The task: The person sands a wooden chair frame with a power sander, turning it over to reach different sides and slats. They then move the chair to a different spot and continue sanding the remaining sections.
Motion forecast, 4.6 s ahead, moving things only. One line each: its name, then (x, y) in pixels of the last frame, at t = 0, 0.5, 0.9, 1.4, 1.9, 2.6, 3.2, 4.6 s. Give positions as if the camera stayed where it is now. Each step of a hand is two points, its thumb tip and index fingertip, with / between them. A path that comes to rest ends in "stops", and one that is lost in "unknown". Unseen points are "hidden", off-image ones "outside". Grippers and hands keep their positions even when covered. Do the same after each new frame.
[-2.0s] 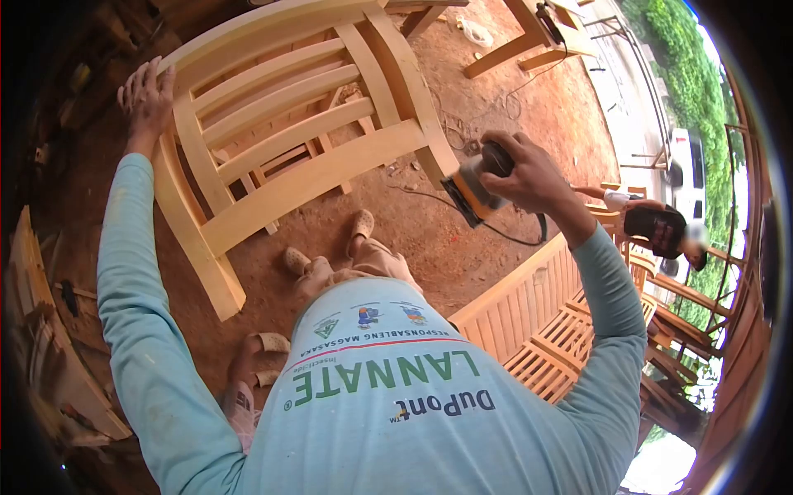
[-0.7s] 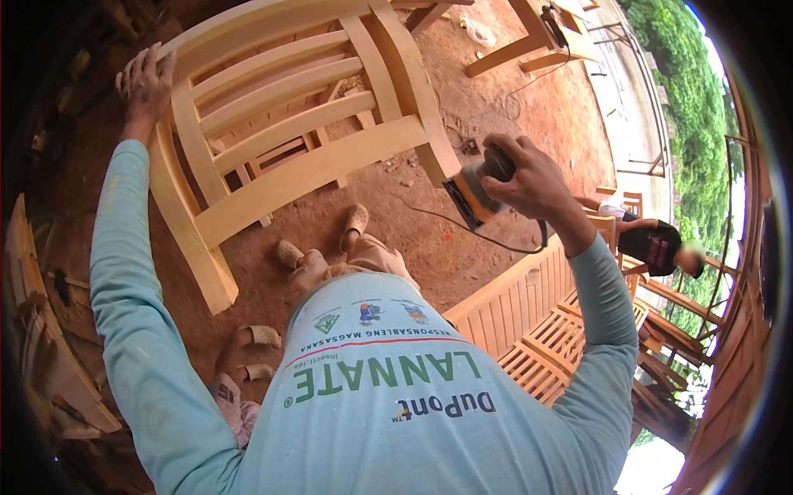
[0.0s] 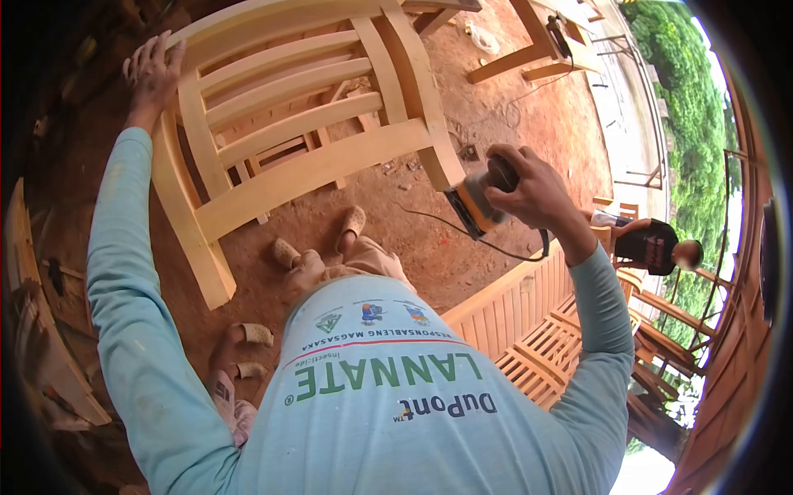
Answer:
orange and grey power sander: (481, 199) (479, 195) (455, 155) (458, 159) (455, 150) (470, 157) (459, 131) (441, 53)
right hand: (491, 188)/(489, 150) (493, 187)/(492, 150) (471, 144)/(475, 109) (472, 148)/(475, 113) (469, 139)/(475, 105) (480, 143)/(484, 111) (474, 129)/(481, 98) (451, 39)/(466, 17)

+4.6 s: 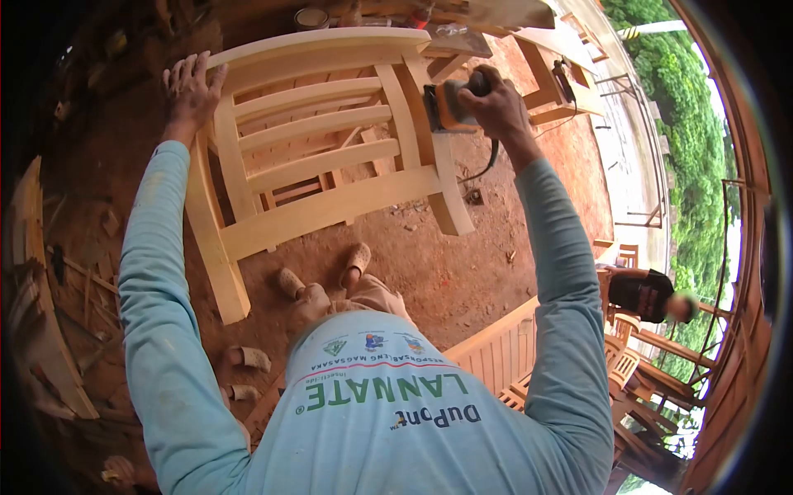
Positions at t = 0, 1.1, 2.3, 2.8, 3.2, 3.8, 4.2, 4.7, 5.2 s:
orange and grey power sander: (454, 105) (453, 123) (465, 118) (465, 122) (464, 124) (446, 107) (435, 72) (442, 114) (437, 84)
right hand: (463, 93)/(478, 71) (465, 115)/(481, 91) (477, 113)/(495, 91) (476, 122)/(495, 100) (476, 122)/(495, 99) (452, 99)/(470, 74) (432, 53)/(448, 31) (451, 110)/(467, 80) (439, 64)/(456, 40)

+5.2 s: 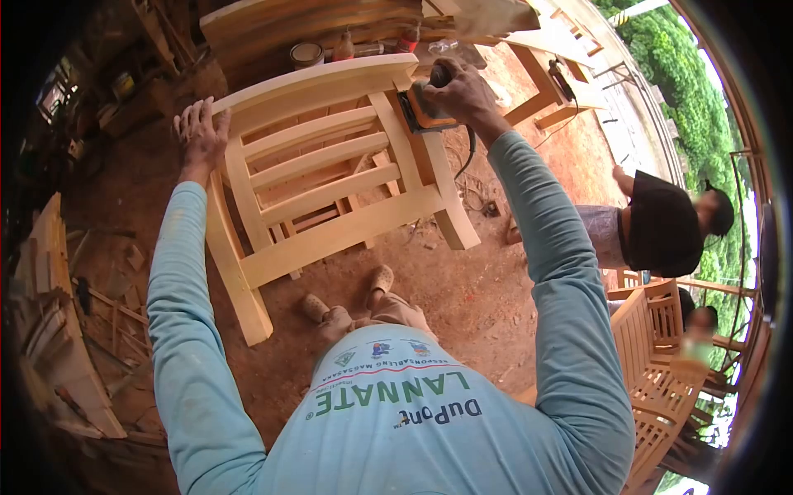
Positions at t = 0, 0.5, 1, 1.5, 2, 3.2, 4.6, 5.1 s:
orange and grey power sander: (426, 105) (433, 112) (438, 116) (444, 126) (451, 141) (450, 142) (422, 74) (422, 75)
right hand: (424, 86)/(439, 60) (436, 102)/(450, 74) (445, 106)/(457, 79) (454, 118)/(465, 90) (462, 136)/(473, 109) (460, 135)/(470, 107) (413, 59)/(424, 39) (414, 60)/(426, 39)

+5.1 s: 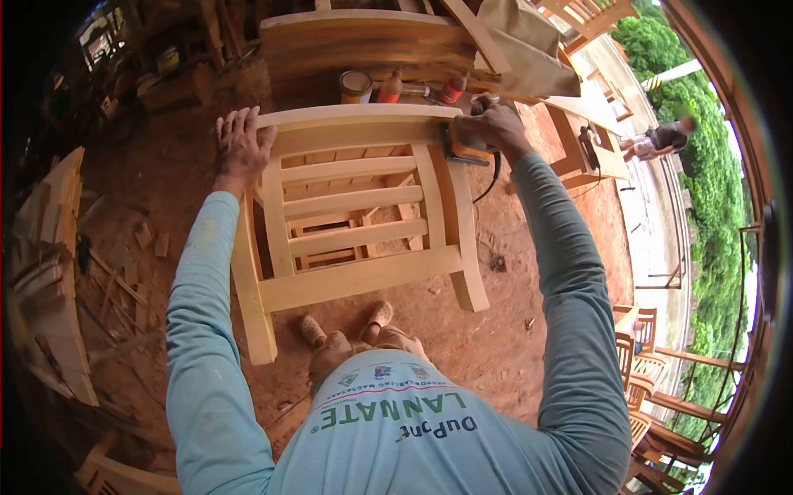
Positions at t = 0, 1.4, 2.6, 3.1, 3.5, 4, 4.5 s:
orange and grey power sander: (467, 136) (478, 174) (475, 172) (473, 168) (462, 138) (466, 150) (478, 222)
right hand: (463, 121)/(477, 100) (483, 163)/(491, 136) (479, 160)/(486, 133) (480, 155)/(485, 127) (461, 123)/(471, 98) (465, 137)/(473, 115) (486, 224)/(501, 193)

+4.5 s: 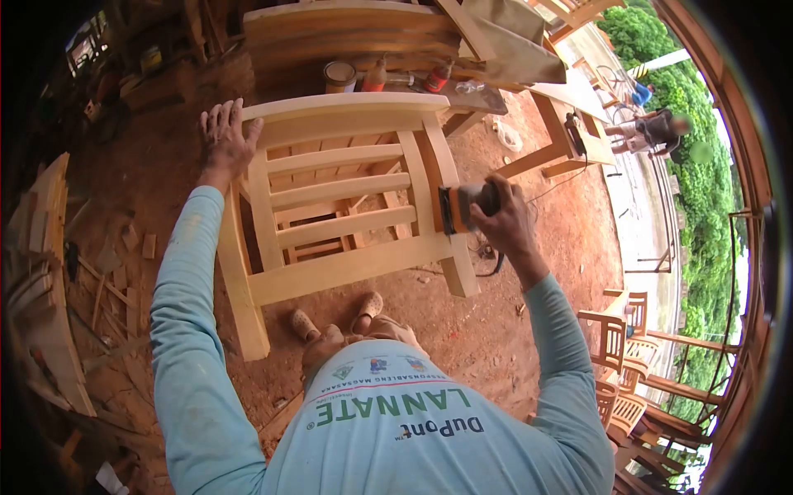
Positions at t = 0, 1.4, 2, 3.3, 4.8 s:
orange and grey power sander: (467, 207) (456, 167) (468, 183) (430, 124) (512, 320)
right hand: (475, 208)/(489, 177) (462, 157)/(476, 130) (476, 179)/(489, 151) (421, 108)/(434, 90) (518, 310)/(522, 282)

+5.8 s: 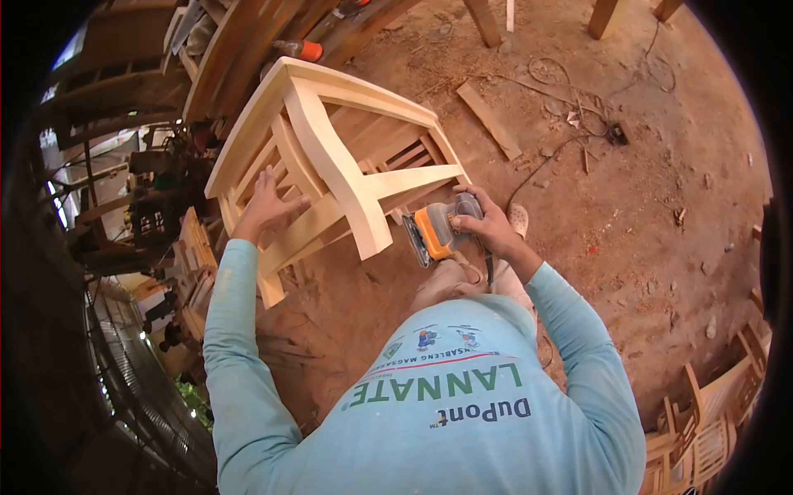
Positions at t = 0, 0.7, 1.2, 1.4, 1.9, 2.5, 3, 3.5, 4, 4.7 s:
orange and grey power sander: (437, 229) (364, 159) (324, 90) (323, 86) (307, 80) (333, 173) (359, 303) (324, 295) (303, 263) (304, 288)
right hand: (454, 221)/(456, 190) (377, 153)/(381, 124) (327, 73)/(342, 60) (326, 66)/(341, 54) (299, 64)/(317, 40) (332, 163)/(338, 119) (354, 303)/(348, 256) (319, 294)/(306, 257) (298, 258)/(284, 227) (299, 289)/(288, 262)

